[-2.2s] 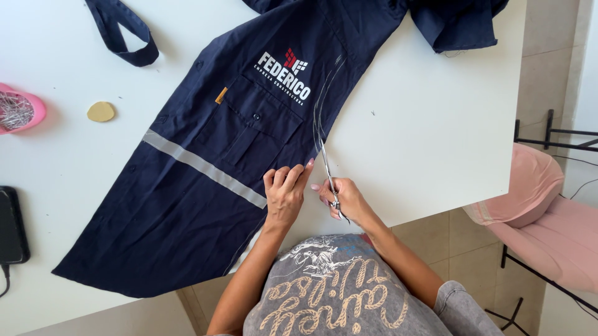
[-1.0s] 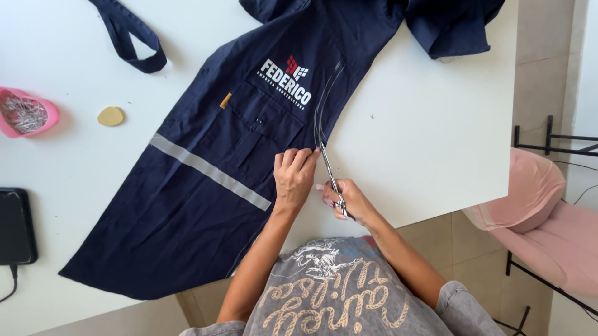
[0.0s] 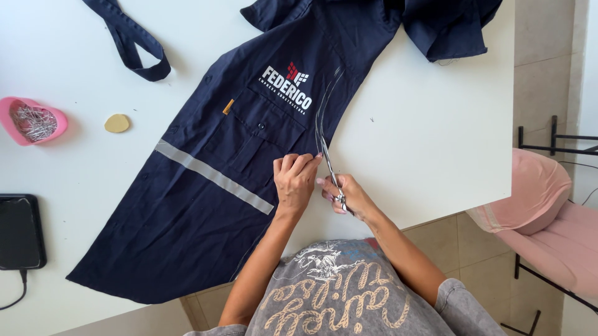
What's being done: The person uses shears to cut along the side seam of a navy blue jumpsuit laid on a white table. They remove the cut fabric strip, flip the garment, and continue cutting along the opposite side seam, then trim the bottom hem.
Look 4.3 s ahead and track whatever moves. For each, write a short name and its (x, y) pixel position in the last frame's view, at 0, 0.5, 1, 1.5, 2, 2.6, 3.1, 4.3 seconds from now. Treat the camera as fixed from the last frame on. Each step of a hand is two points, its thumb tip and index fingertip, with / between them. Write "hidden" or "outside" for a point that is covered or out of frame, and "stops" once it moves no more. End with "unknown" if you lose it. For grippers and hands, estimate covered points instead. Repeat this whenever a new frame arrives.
silver metal shears: (334, 177) (332, 173) (330, 170) (329, 165) (325, 161) (326, 148) (326, 139) (325, 123)
left hand: (316, 159)/(320, 158) (316, 160)/(319, 157) (314, 160)/(318, 157) (310, 162)/(313, 159) (310, 163)/(311, 162) (309, 164)/(312, 161) (302, 160)/(302, 158) (305, 165)/(308, 163)
right hand: (317, 177)/(328, 192) (315, 168)/(326, 187) (313, 161)/(323, 180) (311, 156)/(320, 174) (311, 151)/(309, 167) (310, 135)/(317, 156) (310, 125)/(319, 148) (313, 106)/(319, 134)

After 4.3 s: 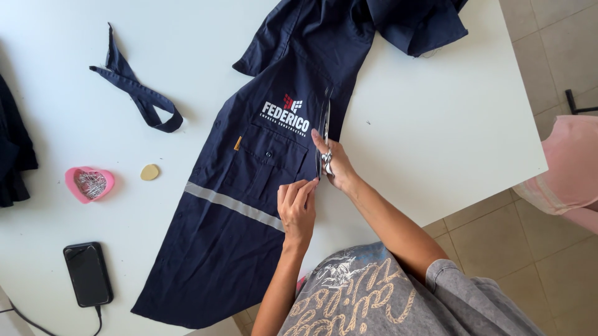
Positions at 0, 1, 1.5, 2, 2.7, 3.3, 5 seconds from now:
navy blue work garment with logo: (273, 154) (273, 152) (273, 152) (274, 151) (274, 152) (275, 151) (296, 38)
silver metal shears: (326, 142) (328, 127) (329, 128) (328, 131) (331, 115) (330, 114) hidden
left hand: (313, 184)/(315, 182) (310, 186)/(313, 183) (308, 187)/(311, 183) (308, 186)/(311, 183) (310, 187)/(313, 184) (312, 187)/(313, 183) (324, 89)/(293, 54)
right hand: (311, 129)/(323, 153) (313, 112)/(322, 135) (315, 114)/(322, 138) (312, 119)/(319, 142) (319, 95)/(323, 122) (320, 103)/(318, 124) unknown

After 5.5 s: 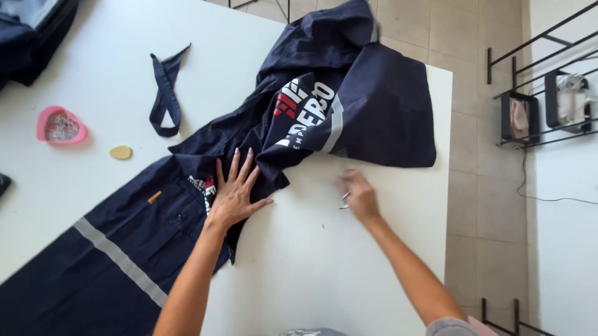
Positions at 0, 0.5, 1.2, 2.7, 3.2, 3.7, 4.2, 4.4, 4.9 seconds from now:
navy blue work garment with logo: (262, 140) (268, 147) (306, 182) (294, 188) (298, 189) (299, 191) (300, 191) (300, 185) (299, 185)
silver metal shears: (346, 196) (347, 129) (448, 231) (317, 250) (355, 205) (355, 210) (364, 212) (365, 212) (398, 243)
left hand: (274, 201)/(263, 162) (269, 202)/(264, 160) (296, 228)/(301, 214) (274, 269)/(266, 272) (280, 253)/(278, 233) (286, 253)/(278, 227) (286, 253)/(278, 227) (308, 255)/(303, 228) (326, 256)/(322, 228)
right hand: (342, 180)/(351, 171) (333, 145)/(343, 138) (437, 225)/(444, 227) (309, 262)/(312, 240) (335, 207)/(350, 208) (341, 212)/(351, 213) (350, 207)/(359, 209) (351, 207)/(360, 209) (393, 231)/(397, 235)

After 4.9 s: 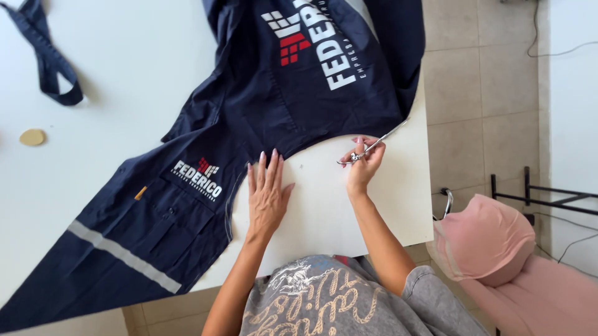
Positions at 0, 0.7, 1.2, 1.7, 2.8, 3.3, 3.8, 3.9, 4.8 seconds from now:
navy blue work garment with logo: (252, 117) (252, 117) (252, 117) (252, 117) (282, 113) (228, 116) (185, 179) (194, 175) (224, 106)
silver metal shears: (368, 149) (377, 153) (375, 150) (363, 146) (79, 75) stops
left hand: (294, 184)/(282, 157) (290, 184)/(279, 162) (289, 200)/(285, 196) (287, 232)/(288, 230) (1, 333)/(34, 309) unknown
right hand: (362, 138)/(367, 141) (378, 141)/(369, 144) (377, 137)/(372, 142) (354, 134)/(361, 133) (180, 105)/(165, 93) (294, 166)/(292, 145) (347, 174)/(351, 152) (372, 175)/(378, 155) (329, 81)/(337, 54)

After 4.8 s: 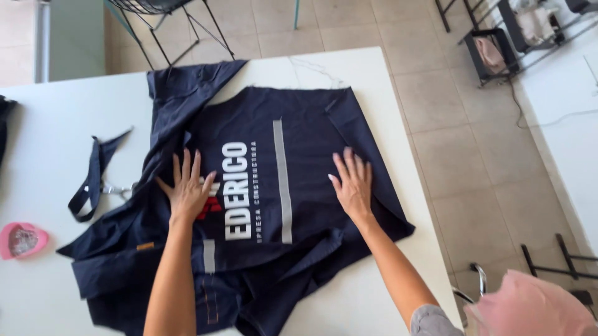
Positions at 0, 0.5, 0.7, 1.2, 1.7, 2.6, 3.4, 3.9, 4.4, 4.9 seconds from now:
navy blue work garment with logo: (243, 196) (245, 191) (243, 190) (242, 186) (247, 192) (234, 221) (243, 198) (248, 185) (283, 174) (294, 188)
left hand: (215, 171)/(200, 151) (213, 166)/(196, 146) (217, 166)/(202, 147) (366, 140)/(366, 118) (342, 143)/(343, 121) outside unknown
right hand: (333, 173)/(338, 152) (421, 154)/(435, 149) (406, 215)/(408, 207) (436, 225)/(406, 214) (428, 264)/(434, 258) (155, 322)/(140, 304) (154, 312)/(145, 258) (221, 198)/(207, 179) (410, 203)/(373, 202) (434, 194)/(451, 183)

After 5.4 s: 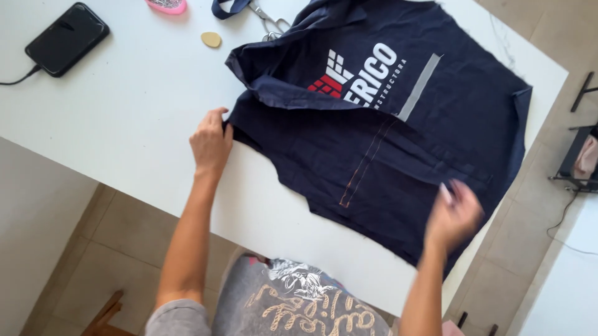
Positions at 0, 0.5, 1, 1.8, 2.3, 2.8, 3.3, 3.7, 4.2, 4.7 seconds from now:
navy blue work garment with logo: (383, 135) (357, 99) (315, 63) (325, 72) (325, 71) (342, 78) (342, 93) (343, 116) (352, 131) (378, 147)
silver metal shears: (267, 21) (267, 21) (268, 29) outside (292, 11) (260, 26) (371, 64) (376, 87) stops
left hand: (229, 125)/(226, 111) (232, 126)/(237, 121) (218, 110)/(217, 115) (224, 119)/(223, 114) (221, 123)/(218, 118) (219, 124)/(215, 118) (213, 128)/(222, 101) (214, 126)/(210, 102) (215, 125)/(215, 104) (217, 131)/(223, 118)
right hand: (444, 185)/(458, 184) (315, 5)/(301, 8) (271, 20)/(280, 12) (280, 1)/(313, 25) outside/(273, 6) (244, 7)/(245, 7) (360, 64)/(363, 45) (422, 170)/(438, 154) (445, 228)/(460, 233) (455, 219)/(464, 225)

